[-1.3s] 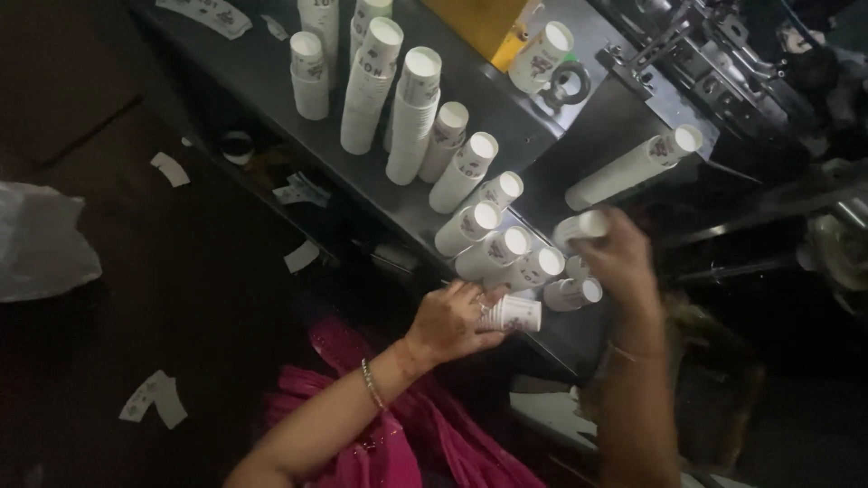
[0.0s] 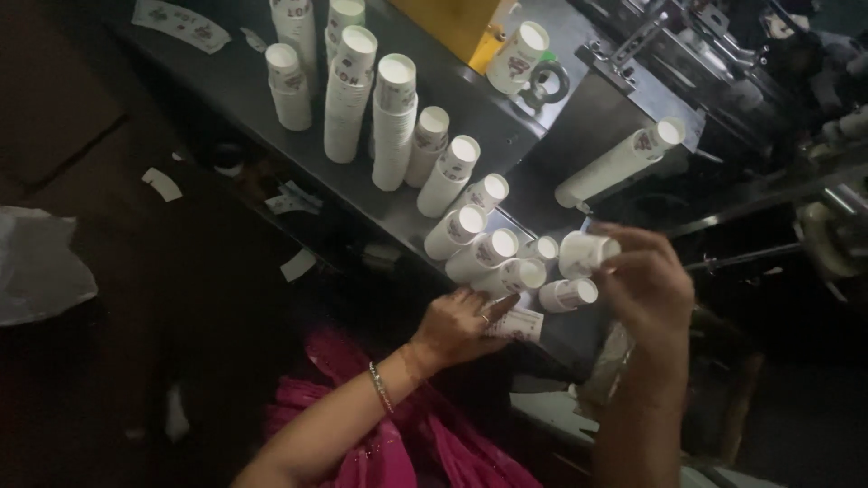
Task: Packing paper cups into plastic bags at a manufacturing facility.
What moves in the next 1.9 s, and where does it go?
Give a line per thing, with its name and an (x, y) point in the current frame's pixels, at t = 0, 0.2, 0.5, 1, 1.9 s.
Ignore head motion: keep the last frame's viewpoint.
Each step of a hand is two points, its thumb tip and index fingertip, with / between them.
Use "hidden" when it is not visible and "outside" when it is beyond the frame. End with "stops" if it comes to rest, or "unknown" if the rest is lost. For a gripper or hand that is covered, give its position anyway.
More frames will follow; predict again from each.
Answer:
stack of nested printed paper cups: (513, 324) (509, 323) (512, 336) (540, 333) (641, 338)
left hand: (511, 341)/(518, 296) (512, 346)/(509, 294) (510, 352)/(514, 314) (494, 307)/(510, 335) (498, 342)/(507, 316)
right hand: (577, 274)/(589, 271) (560, 252)/(568, 240) (567, 282)/(566, 267) (551, 348)/(562, 316) (578, 330)/(602, 309)

